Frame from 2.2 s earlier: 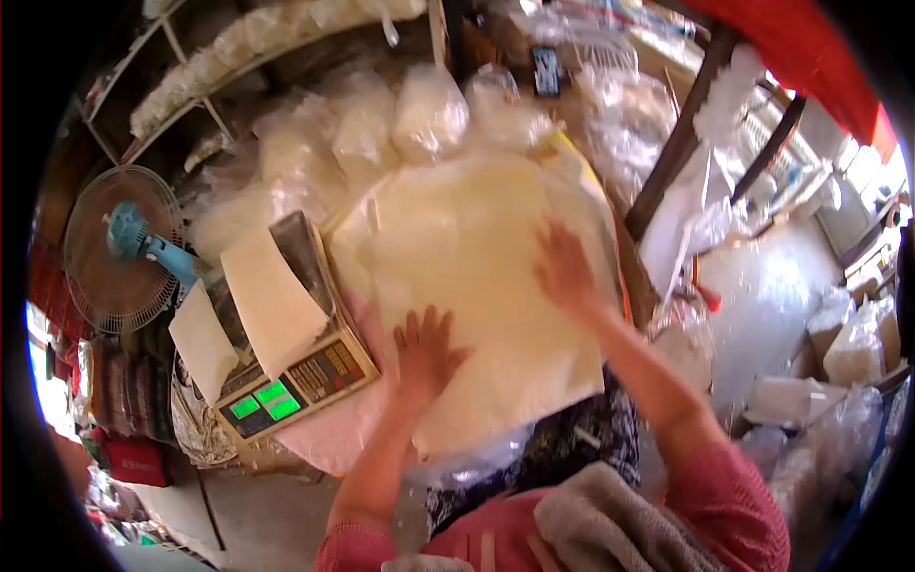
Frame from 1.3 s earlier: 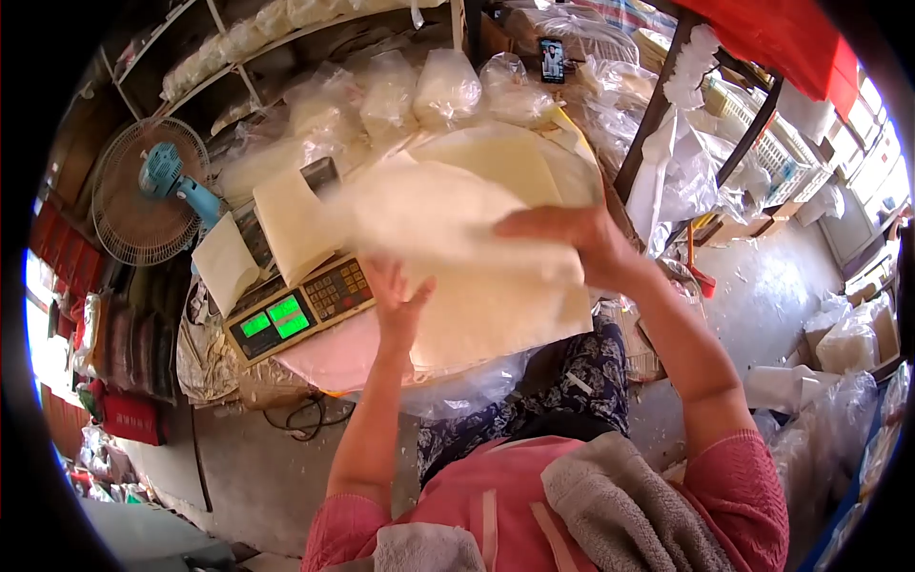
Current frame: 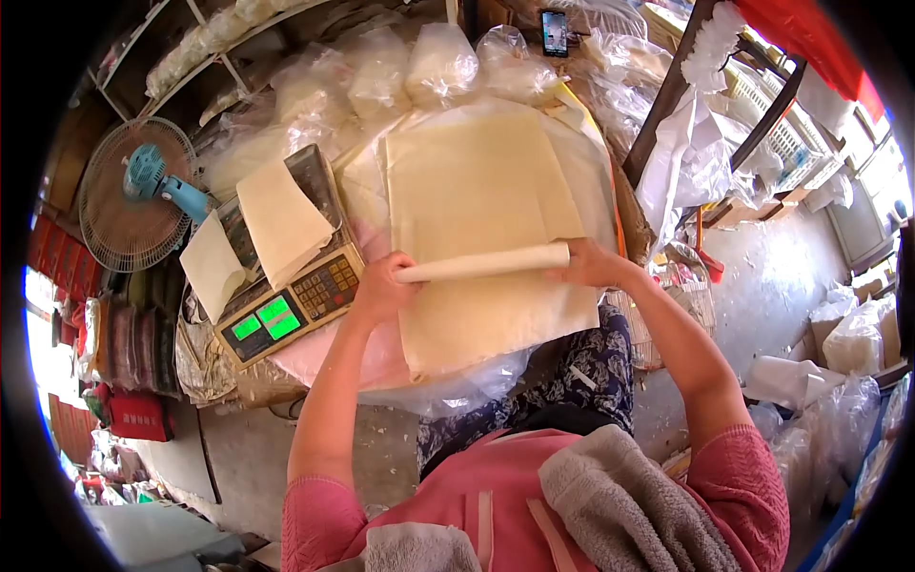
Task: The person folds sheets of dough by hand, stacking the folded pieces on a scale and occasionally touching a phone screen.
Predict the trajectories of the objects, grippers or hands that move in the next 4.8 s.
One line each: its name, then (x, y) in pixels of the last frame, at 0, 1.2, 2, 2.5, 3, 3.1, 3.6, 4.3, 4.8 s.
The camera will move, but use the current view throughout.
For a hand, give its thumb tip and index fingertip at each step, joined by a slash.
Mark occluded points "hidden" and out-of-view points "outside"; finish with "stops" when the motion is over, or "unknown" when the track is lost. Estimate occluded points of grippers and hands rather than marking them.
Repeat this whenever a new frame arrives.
pale yellow dough sheet: (480, 262) (449, 240) (277, 214) stops
pale yellow dough sheet: (479, 207) (479, 207) (479, 207) (463, 254) (482, 234) (483, 236) (478, 241) (476, 225) (494, 176)
left hand: (424, 289)/(416, 265) (457, 281)/(450, 276) (319, 276)/(293, 252) (421, 338)/(414, 325) (440, 355)/(411, 314) (440, 361)/(410, 314) (420, 355)/(391, 324) (477, 359)/(470, 340) (504, 340)/(508, 311)
right hand: (547, 273)/(541, 241) (505, 284)/(504, 271) (500, 365)/(480, 335) (493, 351)/(491, 339) (465, 373)/(459, 339) (464, 369)/(459, 336) (494, 242)/(508, 246) (500, 220)/(503, 218) (510, 140)/(509, 142)

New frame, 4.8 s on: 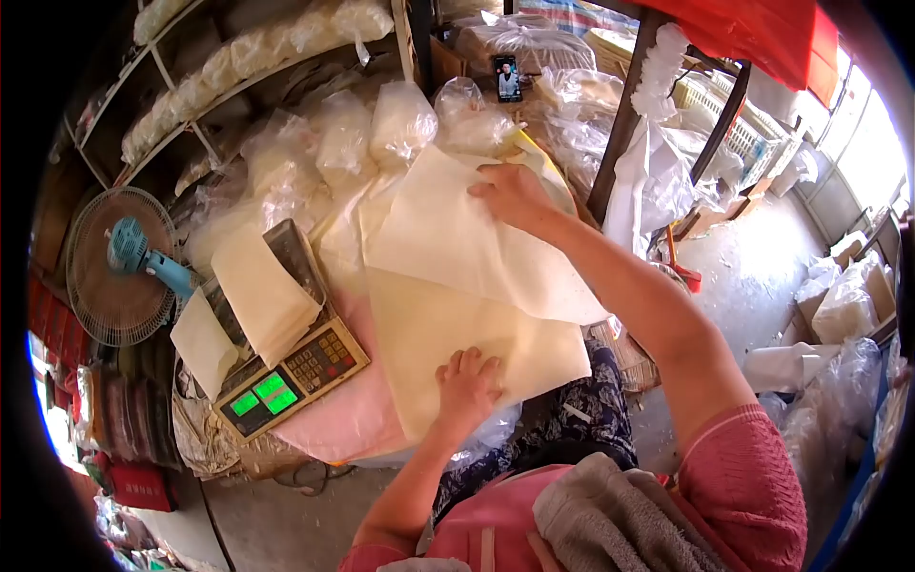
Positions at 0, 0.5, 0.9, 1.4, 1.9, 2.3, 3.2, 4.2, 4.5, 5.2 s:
pale yellow dough sheet: (465, 240) (470, 247) (473, 236) (458, 152) (464, 60) (477, 278) (453, 265) (460, 258) (500, 260) (463, 312)
left hand: (496, 391)/(495, 364) (461, 297)/(428, 269) (470, 299)/(431, 270) (468, 301)/(444, 275) (469, 300)/(442, 273) (464, 390)/(459, 368) (375, 283)/(346, 269) (435, 335)/(438, 302) (482, 373)/(468, 326) (418, 376)/(419, 365)
right hand: (476, 202)/(475, 203) (474, 220)/(489, 217) (496, 186)/(497, 186) (503, 107)/(513, 105) outside (539, 379)/(519, 368) (541, 212)/(544, 211) (496, 329)/(491, 331) (521, 247)/(517, 238) (535, 342)/(521, 328)

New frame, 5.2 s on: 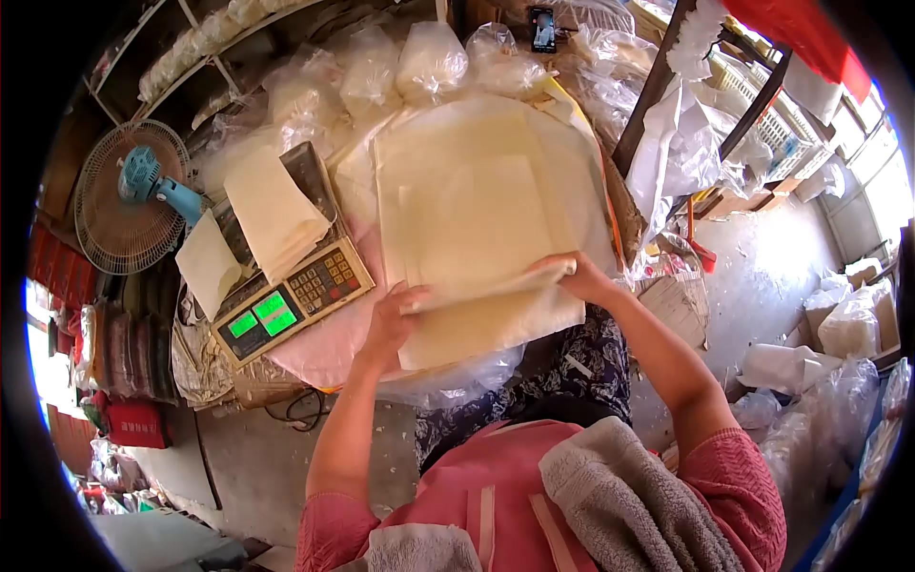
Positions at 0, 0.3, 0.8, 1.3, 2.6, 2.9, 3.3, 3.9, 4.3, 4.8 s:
pale yellow dough sheet: (476, 243) (472, 233) (470, 222) (480, 252) (501, 263) (401, 222) (273, 215) stops
pale yellow dough sheet: (465, 143) (465, 143) (465, 143) (465, 143) (465, 143) (465, 143) (465, 143) (465, 143) (473, 231) (470, 234)
left hand: (423, 304)/(425, 293) (426, 266)/(402, 242) (453, 281)/(450, 246) (424, 275)/(417, 252) (473, 297)/(467, 287) (401, 280)/(352, 230) (260, 231)/(245, 217) (310, 286)/(280, 264) (430, 359)/(437, 343) (448, 338)/(450, 327)
right hand: (546, 283)/(533, 266) (528, 242)/(533, 235) (514, 268)/(508, 209) (550, 255)/(553, 246) (524, 290)/(528, 287) (463, 253)/(458, 224) (474, 296)/(465, 275) (484, 355)/(466, 325) (491, 316)/(488, 301) (480, 257)/(486, 249)

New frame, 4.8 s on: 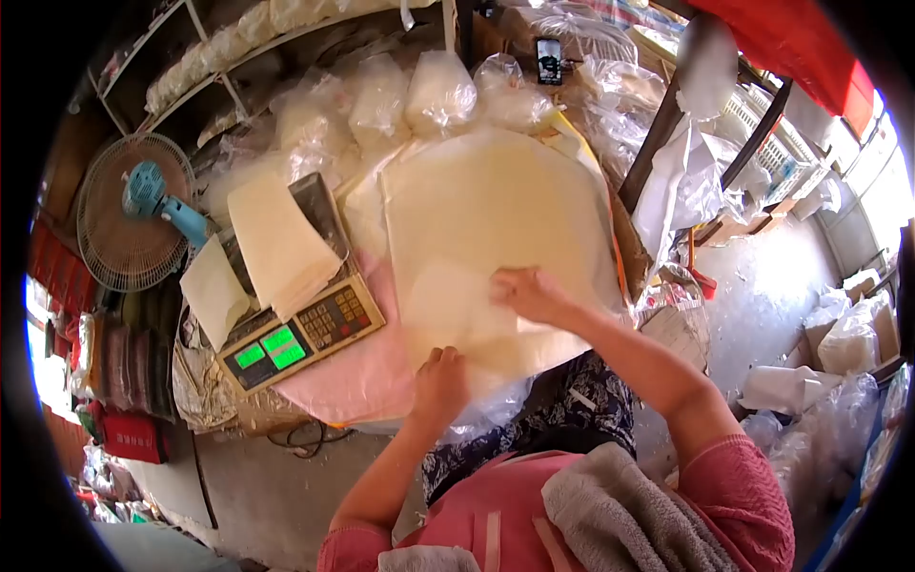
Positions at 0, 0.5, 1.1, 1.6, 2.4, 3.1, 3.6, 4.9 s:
pale yellow dough sheet: (479, 272) (491, 223) (507, 190) (556, 47) (529, 293) (493, 244) (503, 224) (494, 311)
left hand: (459, 376)/(461, 366) (477, 366)/(481, 350) (480, 273)/(454, 240) (488, 278)/(463, 247) (440, 367)/(449, 361) (471, 295)/(457, 259) (484, 324)/(476, 287) (436, 371)/(454, 352)
right hand: (493, 299)/(498, 291) (528, 206)/(527, 203) (516, 162)/(520, 162) outside (622, 374)/(614, 368) (546, 196)/(544, 194) (520, 261)/(514, 234) (571, 352)/(540, 342)

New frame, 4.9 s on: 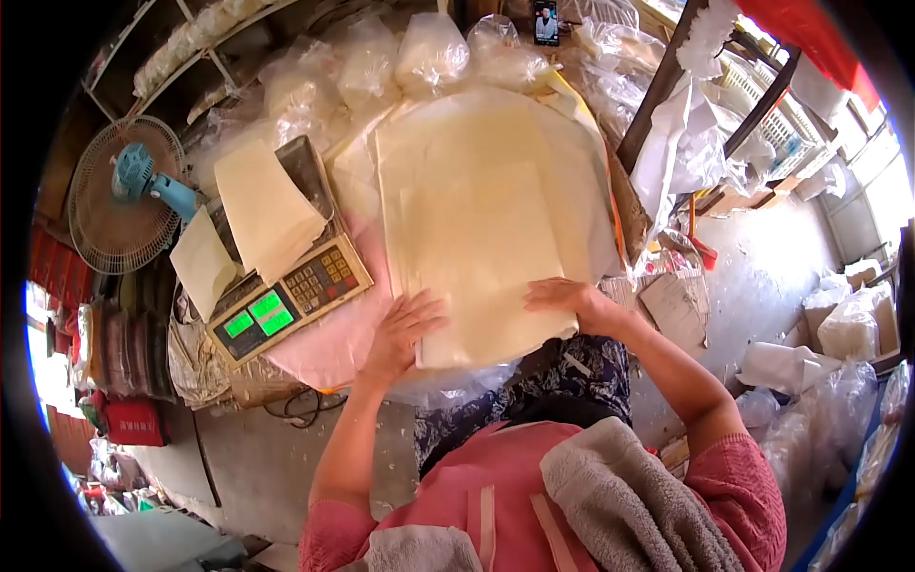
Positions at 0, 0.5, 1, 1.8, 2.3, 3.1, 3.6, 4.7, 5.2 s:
pale yellow dough sheet: (479, 265) (482, 230) (485, 222) (480, 223) (485, 217) (426, 230) (267, 213) (262, 204) (262, 204)
pale yellow dough sheet: (460, 143) (460, 143) (460, 143) (460, 143) (460, 143) (460, 143) (460, 143) (479, 228) (486, 212)
left hand: (424, 332)/(443, 313) (444, 268)/(425, 237) (446, 286)/(451, 251) (431, 236)/(411, 205) (473, 240)/(450, 208) (429, 277)/(397, 239) (250, 229)/(232, 214) (400, 341)/(396, 322) (411, 342)/(383, 304)
right hand: (565, 313)/(532, 302) (533, 247)/(545, 235) (541, 281)/(522, 231) (536, 219)/(554, 225) (514, 232)/(511, 198) (507, 291)/(504, 270) (536, 322)/(527, 300) (527, 327)/(511, 303) (447, 337)/(448, 323)

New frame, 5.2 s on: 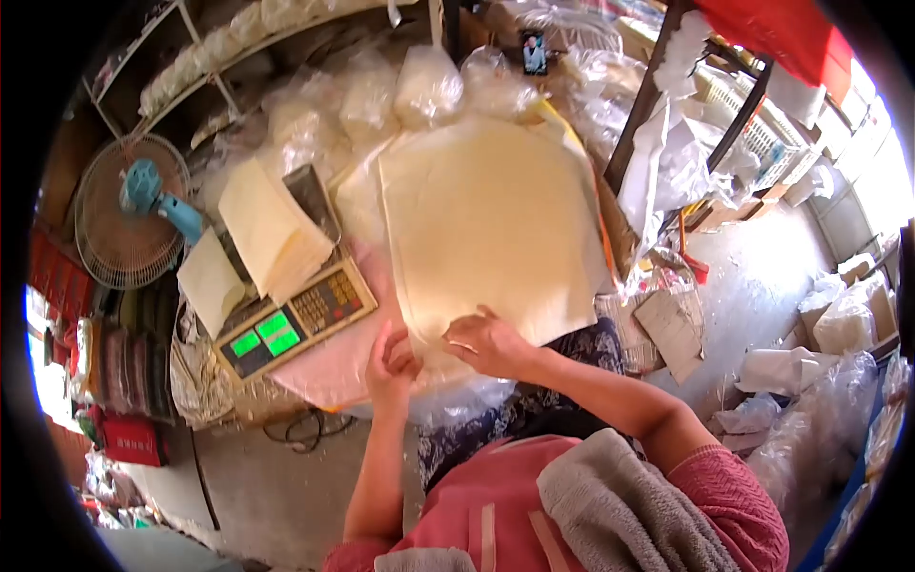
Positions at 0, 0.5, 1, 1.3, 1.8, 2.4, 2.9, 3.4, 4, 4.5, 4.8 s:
pale yellow dough sheet: (483, 236) (476, 257) (483, 240) (469, 250) (486, 223) (476, 160) (484, 169) (471, 244) (477, 158) outside (461, 227)
left hand: (415, 359)/(388, 323) (411, 353)/(384, 324) (464, 344)/(439, 313) (468, 340)/(438, 307) (462, 327)/(434, 297) (477, 260)/(444, 233) (477, 262)/(451, 238) (509, 245)/(494, 227) (535, 264)/(510, 228) (536, 266)/(513, 236) (438, 273)/(429, 254)
right hand: (450, 352)/(450, 339) (488, 244)/(487, 243) (472, 337)/(462, 312) (488, 246)/(488, 236) (514, 199)/(516, 203) (525, 113)/(529, 119) (506, 130)/(526, 132) (552, 260)/(551, 248) (515, 81)/(516, 82) outside (561, 273)/(543, 252)

